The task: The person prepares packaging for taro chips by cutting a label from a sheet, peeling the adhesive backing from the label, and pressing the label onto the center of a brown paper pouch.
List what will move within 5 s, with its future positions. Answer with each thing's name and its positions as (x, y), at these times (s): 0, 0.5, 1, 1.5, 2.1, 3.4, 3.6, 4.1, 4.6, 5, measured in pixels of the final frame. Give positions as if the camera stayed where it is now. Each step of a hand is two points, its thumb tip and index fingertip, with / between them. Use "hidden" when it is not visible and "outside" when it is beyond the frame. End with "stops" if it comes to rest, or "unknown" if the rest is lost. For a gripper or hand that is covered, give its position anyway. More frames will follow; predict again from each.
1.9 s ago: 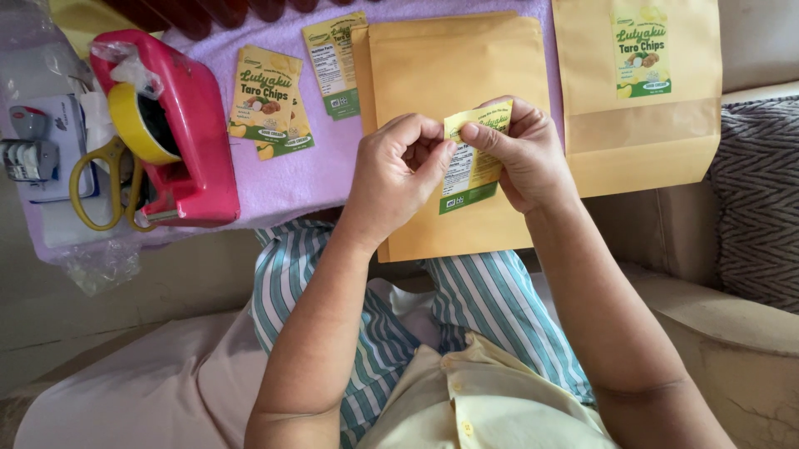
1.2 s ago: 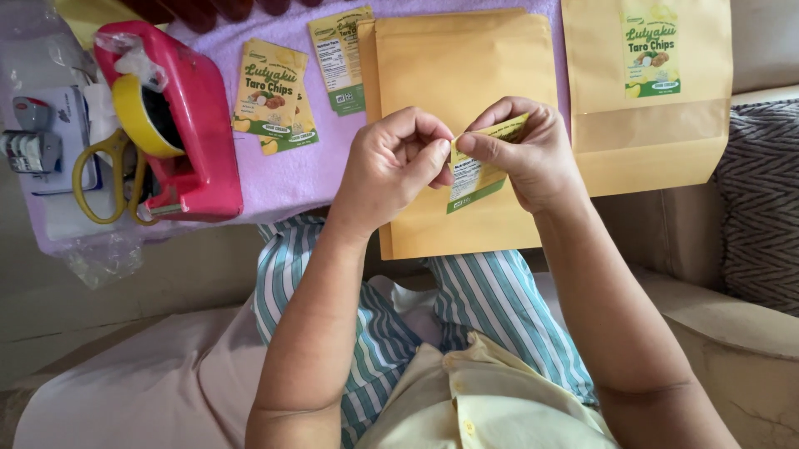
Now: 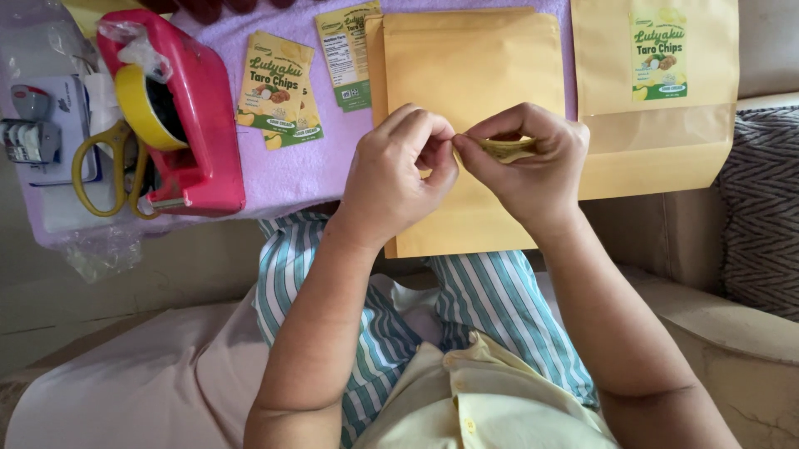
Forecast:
yellow-green nutrition facts label: (502, 150) (501, 150) (491, 162) (493, 170) (492, 170) (492, 170) (490, 167) (495, 155) (496, 153) (496, 161)
left hand: (444, 142)/(447, 142) (440, 143)/(443, 147) (442, 146)/(449, 153) (448, 158)/(454, 164) (447, 155)/(451, 162) (446, 154)/(448, 160) (446, 151)/(447, 155) (445, 144)/(445, 152) (449, 139)/(449, 151) (449, 148)/(451, 154)
right hand: (460, 138)/(474, 129) (457, 140)/(472, 129) (450, 152)/(471, 139) (452, 161)/(477, 143) (452, 162)/(476, 142) (452, 161)/(473, 141) (454, 155)/(475, 139) (462, 145)/(479, 136) (465, 142)/(482, 131) (461, 149)/(480, 136)

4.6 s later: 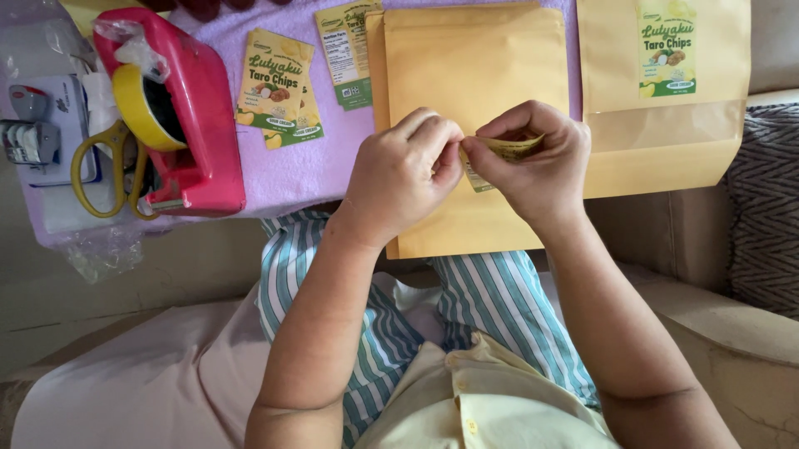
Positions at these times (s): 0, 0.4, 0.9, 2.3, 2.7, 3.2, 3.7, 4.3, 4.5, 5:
yellow-green nutrition facts label: (499, 152) (498, 161) (499, 156) (500, 164) (500, 166) (497, 160) (499, 152) (422, 104) (438, 98) (472, 91)
pale yellow label backing paper: hidden hidden hidden hidden hidden hidden hidden (422, 100) (433, 92) (451, 83)
left hand: (450, 138)/(451, 151) (451, 148)/(452, 154) (453, 147)/(452, 151) (457, 153)/(458, 160) (454, 156)/(458, 160) (449, 153)/(449, 162) (454, 147)/(451, 156) (459, 146)/(461, 150) (442, 132)/(444, 138) (439, 106)/(434, 117)
right hand: (468, 141)/(485, 130) (463, 148)/(483, 135) (465, 145)/(484, 136) (461, 157)/(485, 140) (458, 158)/(482, 141) (456, 159)/(476, 144) (449, 149)/(486, 105) (465, 133)/(468, 118) (473, 130)/(472, 121) (495, 123)/(486, 115)

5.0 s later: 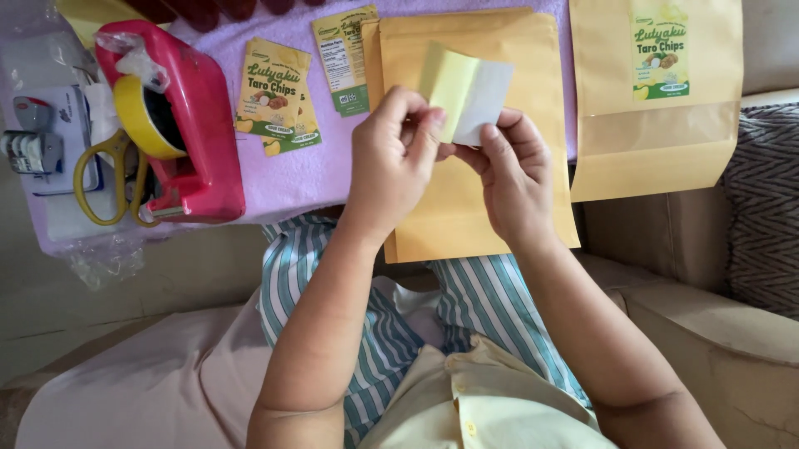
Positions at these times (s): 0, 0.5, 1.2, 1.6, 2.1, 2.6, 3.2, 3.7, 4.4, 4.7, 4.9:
yellow-green nutrition facts label: (467, 97) (486, 96) (486, 147) (484, 107) (471, 111) (467, 115) stops
pale yellow label backing paper: (446, 90) (464, 77) hidden hidden hidden hidden hidden hidden hidden hidden hidden
left hand: (434, 112)/(429, 123) (459, 116)/(468, 93) (468, 150)/(461, 144) (473, 100)/(455, 123) (451, 105)/(448, 110) (445, 111)/(435, 101) (444, 112)/(445, 105) (444, 113)/(445, 106) (450, 115)/(454, 68) (448, 113)/(439, 68) (446, 112)/(436, 72)
right hand: (490, 128)/(481, 120) (504, 129)/(489, 111) (477, 143)/(488, 123) (481, 93)/(489, 107) (483, 99)/(485, 111) (490, 100)/(504, 93) (493, 102)/(489, 102) (491, 104)/(489, 99) (483, 105)/(480, 71) (487, 105)/(489, 69) (486, 106)/(491, 70)

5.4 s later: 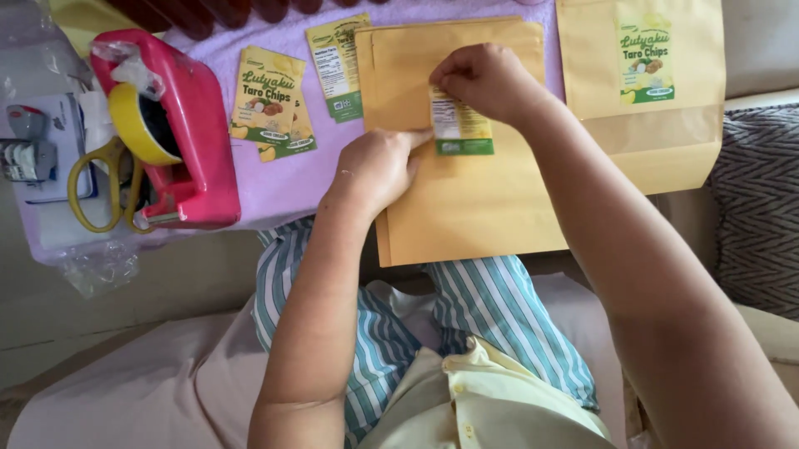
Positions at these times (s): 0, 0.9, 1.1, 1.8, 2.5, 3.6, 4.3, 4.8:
yellow-green nutrition facts label: (461, 111) (459, 114) (454, 121) (443, 117) (448, 118) (463, 121) hidden hidden
pale yellow label backing paper: hidden (466, 195) (482, 271) outside hidden hidden hidden hidden
brown paper pouch: (466, 140) (466, 140) (466, 140) (466, 140) (466, 140) (472, 129) (651, 106) (632, 97)
left hand: (411, 156)/(438, 129) (440, 216)/(450, 225) (453, 264)/(451, 269) outside (88, 54)/(112, 70) (351, 87)/(361, 75) (347, 81)/(354, 75) (359, 84)/(366, 80)
right hand: (447, 83)/(434, 83) (436, 93)/(435, 86) (426, 122)/(431, 91) (421, 167)/(424, 95) (422, 165)/(425, 96) (438, 245)/(430, 225) (751, 186)/(743, 172) (685, 182)/(701, 174)

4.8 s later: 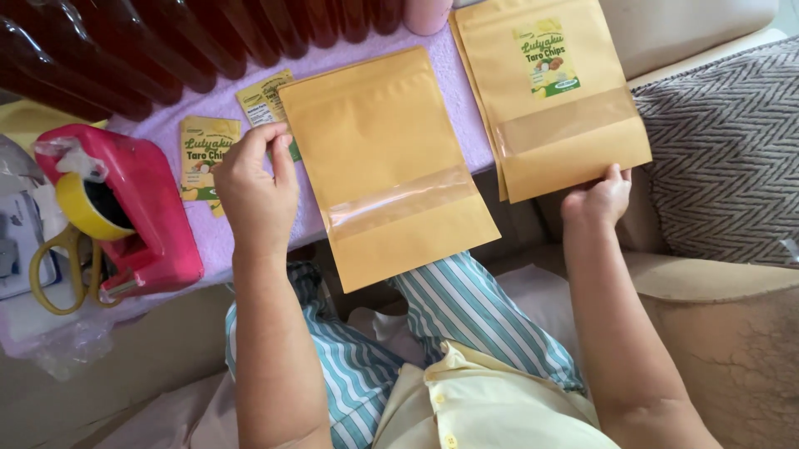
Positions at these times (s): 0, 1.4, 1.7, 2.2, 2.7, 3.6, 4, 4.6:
Lutyaku Taro Chips front label: (208, 156) (208, 156) (208, 156) (208, 156) (221, 148) (216, 149) (213, 155) (245, 139)
left hand: (282, 132)/(287, 127) (254, 134)/(234, 114) (252, 138)/(233, 115) (250, 140)/(231, 118) (255, 157)/(205, 129) (236, 151)/(174, 120) (223, 155)/(174, 130) (223, 139)/(216, 129)
right hand: (616, 158)/(627, 149) (545, 69)/(529, 36) (539, 71)/(515, 40) (537, 71)/(506, 34) (463, 123)/(450, 94) (372, 173)/(370, 115) stops

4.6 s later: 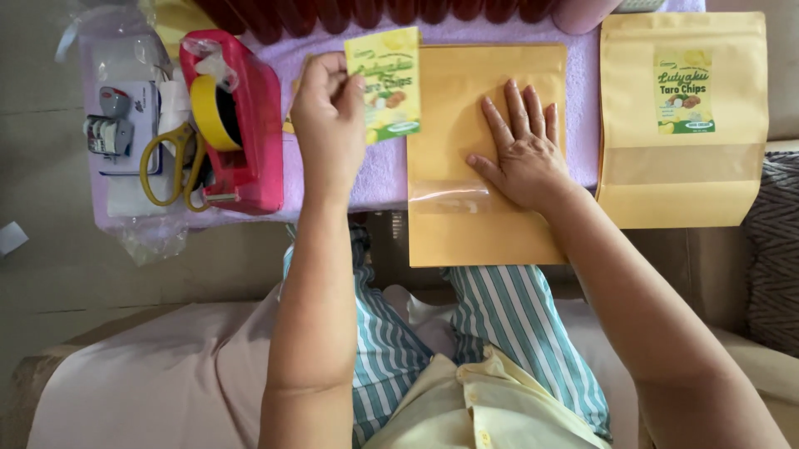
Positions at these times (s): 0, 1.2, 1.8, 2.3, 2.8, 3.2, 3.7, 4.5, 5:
Lutyaku Taro Chips front label: (383, 85) (518, 173) (520, 173) (523, 166) (524, 175) stops
left hand: (356, 80)/(354, 68) (483, 145)/(490, 140) (483, 148)/(485, 148) (481, 151)/(480, 149) (478, 155)/(482, 157) (482, 163)/(487, 166) (478, 159)/(481, 164) (479, 153)/(478, 161) (483, 163)/(481, 168)
right hand: (470, 157)/(485, 99) (482, 150)/(500, 132) (489, 150)/(508, 140) (497, 148)/(512, 142) (492, 153)/(511, 134) (491, 161)/(512, 136) (491, 156)/(510, 134) (492, 155)/(513, 130) (491, 162)/(513, 131)

